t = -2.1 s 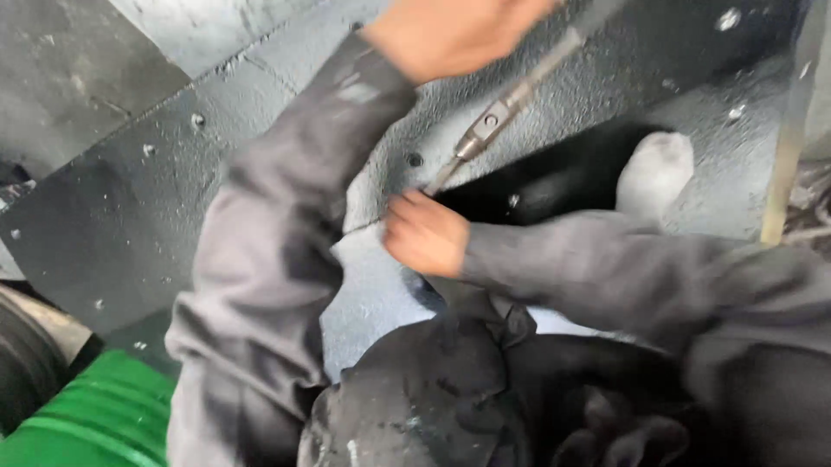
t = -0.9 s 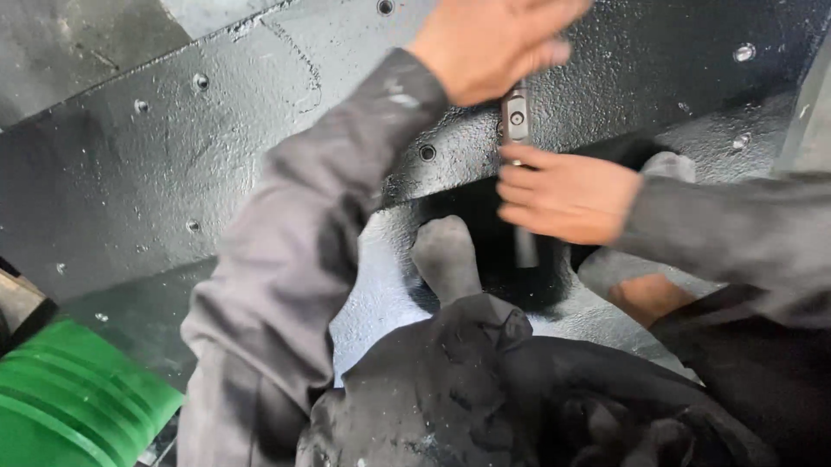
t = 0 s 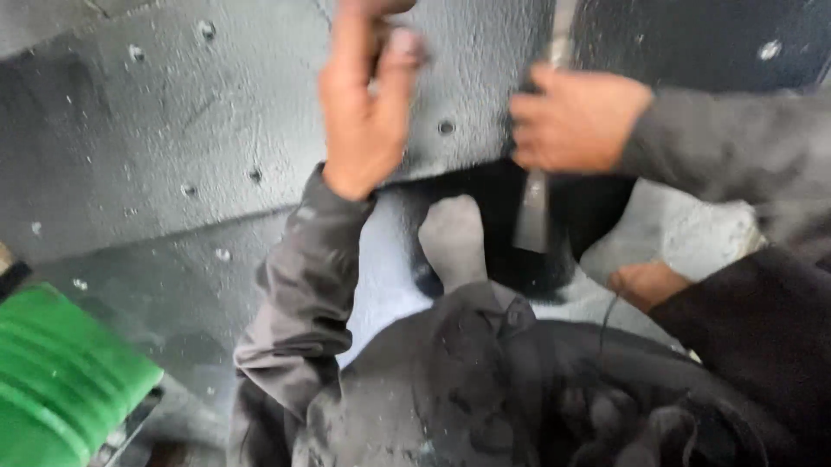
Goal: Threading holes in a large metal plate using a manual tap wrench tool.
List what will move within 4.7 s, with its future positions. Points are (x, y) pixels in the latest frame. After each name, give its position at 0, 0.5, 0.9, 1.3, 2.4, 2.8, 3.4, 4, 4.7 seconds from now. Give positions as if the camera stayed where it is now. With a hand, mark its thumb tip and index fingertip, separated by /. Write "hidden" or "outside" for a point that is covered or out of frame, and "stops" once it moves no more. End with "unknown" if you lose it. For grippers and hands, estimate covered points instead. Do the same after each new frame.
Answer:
steel T-handle tap wrench: (548, 117) (549, 94) (552, 96) (533, 100) (546, 97) (556, 97) (549, 89) (547, 91) hidden
left hand: (436, 66)/(440, 28) (529, 44)/(544, 12) (523, 173)/(498, 170) (491, 168)/(488, 159) (295, 129)/(271, 114) (295, 128)/(271, 114) (298, 129)/(272, 115) (299, 126)/(271, 112) (302, 121)/(273, 106)
right hand: (549, 150)/(539, 141) (577, 178)/(549, 150) (577, 116)/(604, 72) (539, 123)/(538, 94) (562, 117)/(522, 98) (557, 119)/(528, 109) (560, 108)/(531, 81) (556, 109)/(552, 75) (761, 3)/outside

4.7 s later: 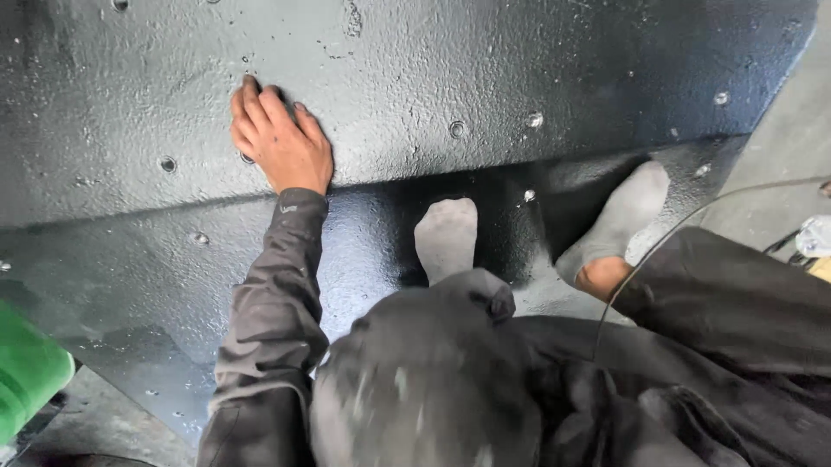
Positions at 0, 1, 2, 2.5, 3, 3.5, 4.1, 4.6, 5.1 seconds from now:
left hand: (301, 105)/(271, 84) (305, 169)/(280, 152) (332, 125)/(301, 115) outside/(585, 5) (575, 1)/(570, 28) (534, 36)/(543, 31) (662, 4)/outside (539, 68)/(542, 66) (540, 22)/(509, 2)
right hand: (740, 59)/(730, 33) outside outside outside outside outside outside outside (552, 94)/(558, 95)

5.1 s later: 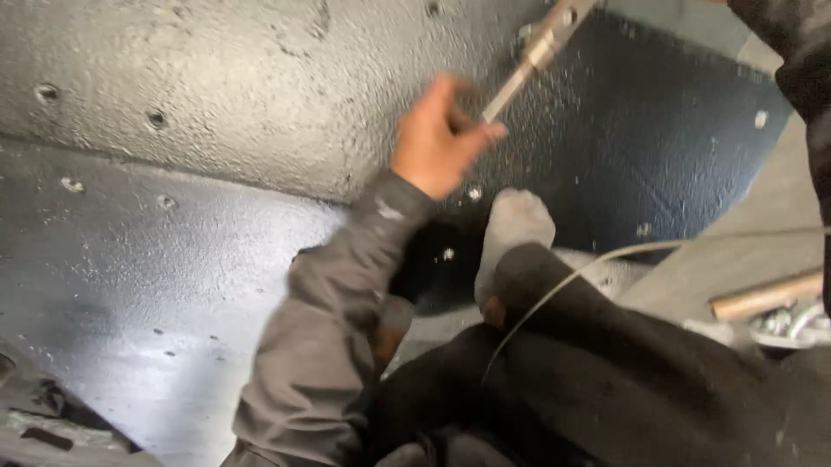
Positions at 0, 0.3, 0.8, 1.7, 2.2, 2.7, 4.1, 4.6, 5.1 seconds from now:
steel T-handle tap wrench: (561, 23) (571, 23) (579, 21) (570, 34) (582, 18) (564, 23) (547, 20) (574, 19) (591, 19)
left hand: (496, 124)/(476, 92) (305, 100)/(267, 66) (281, 121)/(251, 102) (292, 122)/(262, 101) (291, 114)/(257, 93) (289, 115)/(252, 93) (286, 112)/(250, 92) (283, 120)/(254, 98) (277, 125)/(250, 100)
right hand: (500, 174)/(506, 175) (607, 184)/(584, 165) (513, 208)/(511, 209) (437, 126)/(425, 112) (531, 208)/(537, 207) (571, 191)/(554, 166) (485, 182)/(464, 168) unknown

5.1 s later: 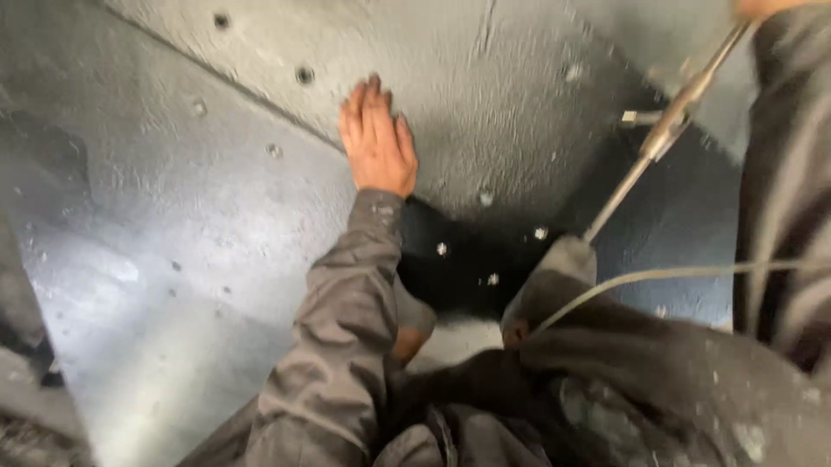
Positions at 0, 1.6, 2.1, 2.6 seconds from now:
steel T-handle tap wrench: (675, 119) (660, 132) (646, 144) (661, 130)
left hand: (397, 120)/(383, 90) (630, 227)/(613, 228) (654, 123)/(632, 101) (620, 221)/(611, 230)

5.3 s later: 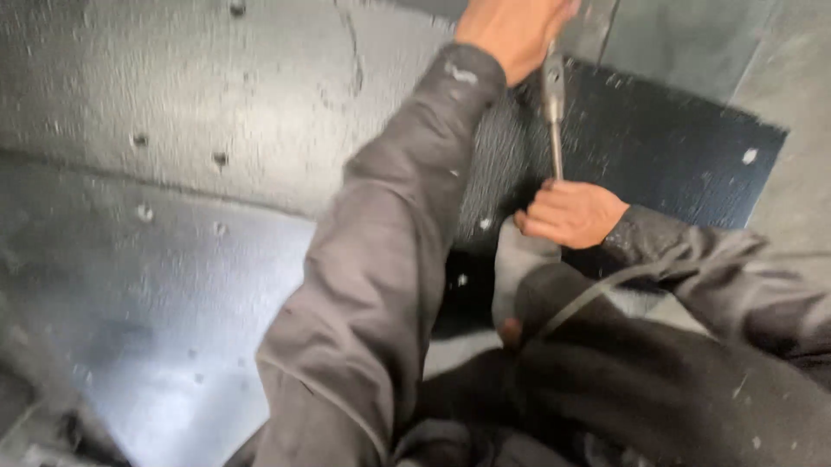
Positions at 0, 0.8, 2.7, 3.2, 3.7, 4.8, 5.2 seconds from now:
steel T-handle tap wrench: (553, 84) hidden hidden (562, 62) (576, 55) (566, 58) (568, 60)
left hand: (567, 13)/outside (587, 259)/(570, 240) (248, 156)/(217, 149) (245, 159)/(216, 150) (244, 156)/(216, 148) (246, 150)/(223, 141) (251, 155)/(229, 146)

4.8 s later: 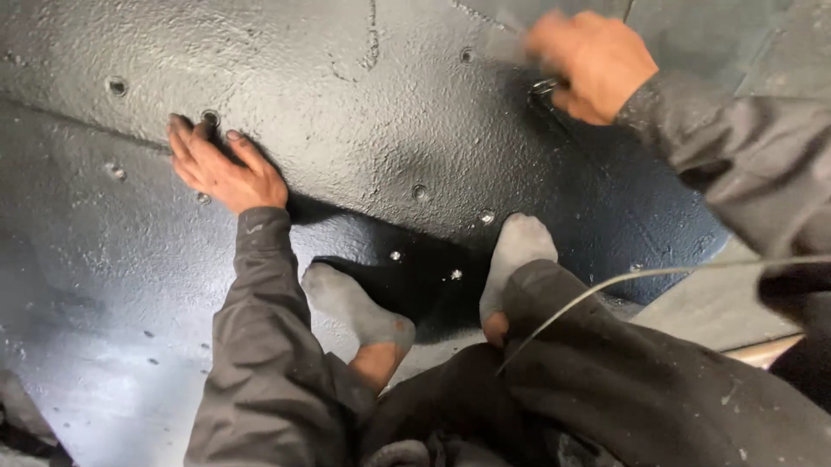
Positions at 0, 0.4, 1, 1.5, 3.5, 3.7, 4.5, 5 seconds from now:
steel T-handle tap wrench: (578, 71) (579, 74) (579, 71) (611, 39) hidden (550, 28) (541, 34) (539, 30)
left hand: (229, 126)/(203, 113) (234, 132)/(209, 119) (238, 139)/(208, 121) (240, 134)/(211, 115) (250, 134)/(199, 116) (251, 133)/(200, 117) (357, 132)/(320, 116) (520, 121)/(531, 138)
right hand: (556, 86)/(550, 43) (593, 85)/(611, 84) (584, 89)/(559, 81) (603, 53)/(610, 23) unknown

